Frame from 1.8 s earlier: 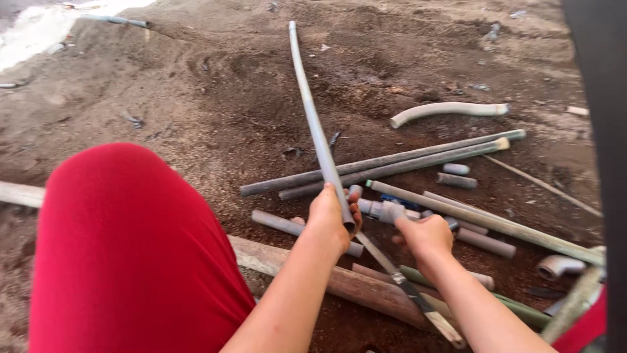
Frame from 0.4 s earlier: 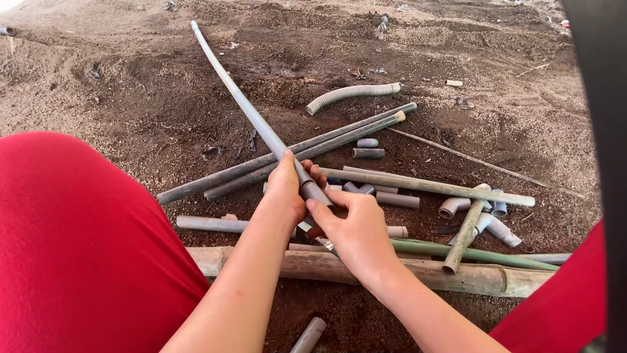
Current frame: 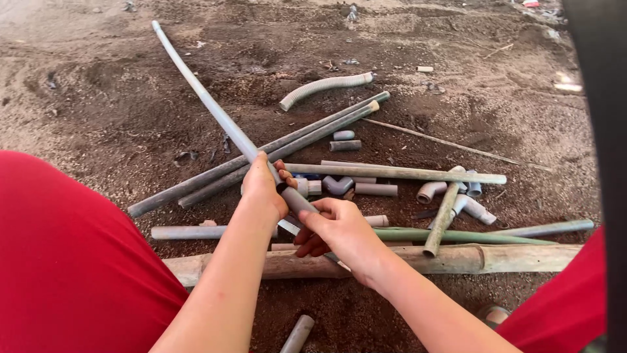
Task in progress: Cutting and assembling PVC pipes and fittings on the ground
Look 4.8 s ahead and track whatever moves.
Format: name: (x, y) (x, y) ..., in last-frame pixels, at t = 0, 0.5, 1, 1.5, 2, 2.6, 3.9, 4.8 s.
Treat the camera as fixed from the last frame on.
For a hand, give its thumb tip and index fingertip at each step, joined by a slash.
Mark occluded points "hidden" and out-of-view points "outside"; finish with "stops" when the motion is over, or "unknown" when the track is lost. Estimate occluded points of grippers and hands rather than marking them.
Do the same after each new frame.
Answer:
long curved light-gray pipe: (211, 104) (201, 104) (199, 105) (202, 107) (203, 108) (200, 89) (202, 95) (214, 98)
hacksaw blade with black tape: (297, 231) (310, 241) (306, 239) (303, 255) (303, 254) (293, 259) stops
short gray pipe coupling: (297, 202) (342, 206) stops
green pipe with black-taped end: (348, 235) (348, 235) (348, 235) (368, 233) (368, 237) (365, 201) (326, 223) (335, 237)
long curved green pipe: (460, 236) (460, 236) (433, 236) (435, 243) (444, 238) stops
left hand: (256, 153)/(275, 161) (251, 162)/(267, 170) (251, 163)/(266, 172) (257, 169)/(272, 178) (257, 168)/(275, 177) (232, 134)/(249, 140) (244, 144)/(258, 149) (265, 138)/(280, 149)
right hand: (298, 213)/(299, 214) (383, 236)/(383, 224) (377, 225)/(389, 223) (390, 225)/(398, 219) (386, 229)/(389, 221) (382, 228)/(389, 239) (362, 270)/(363, 260) (300, 206)/(295, 234)

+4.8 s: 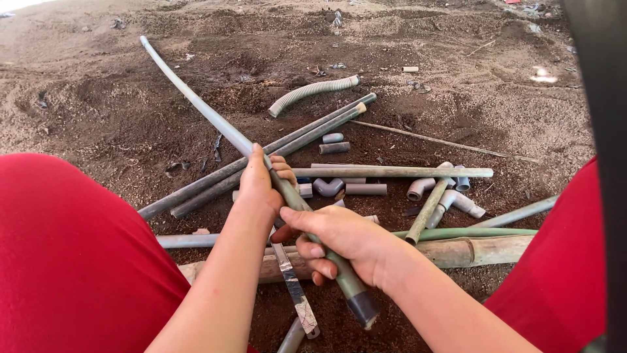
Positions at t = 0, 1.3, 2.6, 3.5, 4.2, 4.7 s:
green pipe with black-taped end: (318, 238) (289, 218) (297, 223) (291, 210) (294, 215) (295, 208)
left hand: (254, 144)/(269, 155) (221, 142)/(240, 149) (236, 157)/(255, 166) (235, 154)/(254, 156) (250, 159)/(267, 164) (252, 167)/(278, 169)
right hand: (285, 209)/(282, 237) (294, 233)/(274, 250) (306, 252)/(324, 250) (297, 214)/(290, 211) (298, 235)/(289, 208) (301, 221)/(300, 204)

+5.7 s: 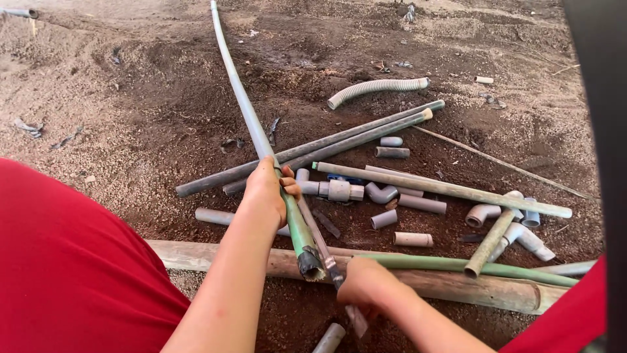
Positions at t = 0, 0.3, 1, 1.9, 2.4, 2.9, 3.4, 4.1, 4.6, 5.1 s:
long curved light-gray pipe: (240, 93) (241, 92) (245, 81) (258, 83) (258, 81) (250, 80) (254, 83) (253, 83) (240, 86) (234, 105)
hacksaw blade with black tape: (328, 261) (343, 238) (348, 243) (333, 242) (336, 243) (325, 238) (337, 239) (338, 238) (351, 243) (342, 240)
green pipe with black-taped end: (298, 227) (306, 229) (323, 220) (336, 195) (336, 193) (330, 197) (339, 202) (338, 213) (326, 223) (296, 243)
short dirty olive-gray pipe: (493, 235) (493, 235) (500, 224) (612, 283) outside (524, 337) (498, 204) (404, 246) stops
left hand: (264, 157)/(282, 165) (267, 159)/(287, 168) (279, 154)/(302, 163) (291, 140)/(312, 147) (293, 141)/(315, 147) (289, 142)/(308, 148) (297, 143)/(314, 154) (296, 153)/(316, 163) (279, 154)/(293, 165) (258, 164)/(273, 177)
right hand: (348, 297)/(353, 300) (382, 237)/(382, 242) (472, 250)/(505, 246) (409, 249)/(399, 225) (434, 238)/(420, 221) (395, 263)/(403, 236) (432, 197)/(424, 219) (437, 255)/(433, 247) (409, 224)/(396, 219) (381, 221)/(375, 218)

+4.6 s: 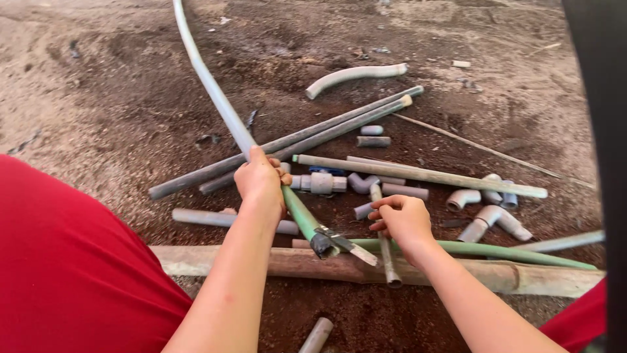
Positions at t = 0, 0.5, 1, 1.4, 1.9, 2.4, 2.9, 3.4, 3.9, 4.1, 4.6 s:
long curved light-gray pipe: (208, 78) (202, 98) (200, 91) (199, 92) (198, 94) (197, 90) (193, 81) (207, 78) (202, 75) (202, 78) (210, 88)
hacksaw blade with black tape: (328, 234) (319, 231) (324, 225) (320, 223) (315, 221) (315, 227) (327, 238) (325, 234) (319, 227) (318, 230) (311, 226)
green pipe with black-taped end: (303, 216) (273, 237) (282, 232) (284, 226) (282, 219) (277, 211) (287, 197) (275, 187) (277, 188) (278, 193) (317, 212)
long dark gray pipe: (292, 137) (292, 137) (292, 137) (292, 137) (287, 129) (340, 125) (414, 180) (451, 220) (456, 226) stops
dark gray pipe with cream end: (310, 142) (310, 142) (310, 142) (310, 142) (299, 131) (346, 133) (426, 195) (482, 230) (448, 277) (439, 281) (423, 249)
left hand: (252, 148)/(267, 158) (231, 159)/(247, 172) (232, 149)/(246, 162) (229, 142)/(243, 154) (229, 136)/(240, 148) (224, 133)/(238, 142) (232, 131)/(245, 137) (234, 133)/(249, 137) (235, 136)/(247, 144) (237, 142)/(251, 150) (257, 153)/(280, 159)
right hand: (383, 213)/(372, 209) (358, 212)/(353, 209) (338, 165)/(323, 154) (293, 155)/(283, 129) (297, 152)/(281, 129) (348, 153)/(336, 131) (425, 202)/(422, 179) (450, 239)/(453, 209) (409, 245)/(394, 222) (394, 247)/(386, 232) (372, 205)/(365, 210)

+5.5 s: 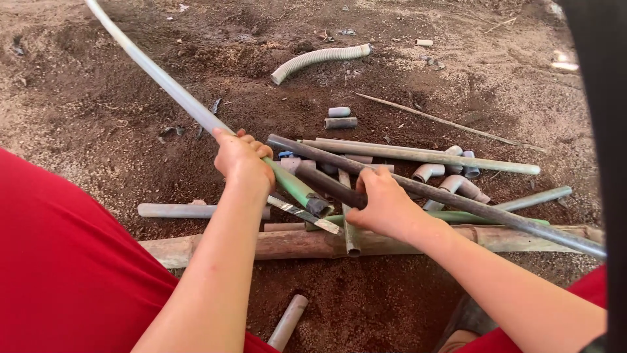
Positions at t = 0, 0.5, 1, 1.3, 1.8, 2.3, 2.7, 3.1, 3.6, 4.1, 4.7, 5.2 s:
long curved light-gray pipe: (143, 61) (133, 65) (108, 77) (119, 84) (142, 102) (140, 95) (120, 88) (120, 85) (113, 88) (110, 88) (112, 81) (113, 82)
hacksaw blade with black tape: (289, 208) (295, 210) (299, 212) (304, 216) (301, 220) (291, 217) (279, 217) (282, 213) (269, 205) stops
green pipe with black-taped end: (292, 183) (285, 176) (261, 180) (275, 191) (292, 182) (305, 177) (302, 175) (283, 178) (271, 191) (275, 198) (268, 191) (267, 190)
dark gray pipe with cream end: (402, 224) (410, 216) (410, 236) (441, 254) (546, 168) (492, 248) (434, 261) (409, 273) (398, 281) (397, 290) (384, 278) (382, 277)
left hand: (210, 130)/(239, 132) (201, 124)/(229, 122) (181, 135)/(207, 131) (199, 149)/(222, 145) (215, 148)/(235, 146) (222, 143)/(243, 138) (214, 143)/(239, 137) (201, 141)/(230, 135) (195, 152)/(222, 151) (202, 157)/(232, 156) (208, 154)/(233, 161) (208, 155)/(234, 160)
right hand: (353, 214)/(359, 195) (345, 195)/(348, 204) (341, 215)/(353, 237) (358, 223)/(372, 246) (433, 170)/(464, 178) (423, 219)/(454, 253) (373, 228)/(405, 270) (346, 229)/(375, 278) (326, 227)/(350, 284) (314, 236)/(348, 281) (305, 218)/(327, 268) (303, 219)/(325, 267)

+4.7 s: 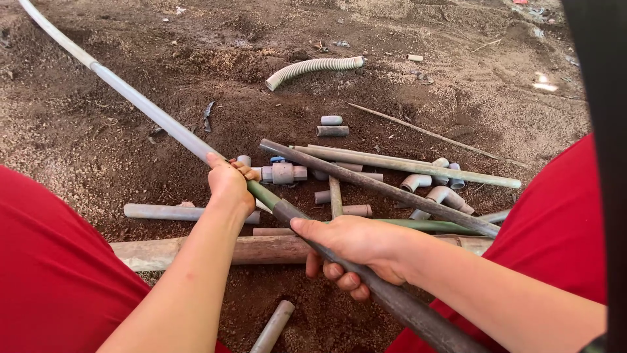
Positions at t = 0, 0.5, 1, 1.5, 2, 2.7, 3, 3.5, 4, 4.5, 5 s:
long curved light-gray pipe: (111, 78) (111, 80) (110, 80) (102, 79) (100, 78) (107, 72) (100, 73) (103, 70) (98, 68) stops
hacksaw blade with black tape: (263, 206) (263, 206) (260, 204) (257, 202) (260, 204) (266, 206) (249, 197) (245, 195) (248, 197) (238, 189) (238, 189)
green pipe with black-taped end: (262, 193) (260, 193) (253, 181) (256, 187) (255, 183) (249, 160) (247, 175) (241, 171) (236, 163) (226, 156) (216, 162)
dark gray pipe with cream end: (372, 282) (371, 282) (370, 280) (359, 291) (366, 276) (363, 268) (345, 278) (342, 274) (345, 270) (331, 264) (321, 270)
left hand: (203, 155)/(228, 162) (203, 156)/(229, 161) (194, 145)/(227, 146) (186, 145)/(217, 149) (183, 143)/(214, 143) (196, 136)/(224, 136) (181, 132)/(210, 135) (173, 132)/(197, 129) (171, 127)/(196, 119) (164, 123)/(181, 113) (146, 114)/(177, 114)
right hand: (297, 221)/(317, 272) (295, 222)/(315, 270) (299, 232)/(317, 259) (292, 245)/(293, 248) (295, 226)/(294, 233) (298, 210)/(295, 218) (285, 217)/(281, 242) (282, 212)/(276, 249) (288, 201)/(271, 245) (294, 205)/(256, 235) (274, 224)/(282, 246)

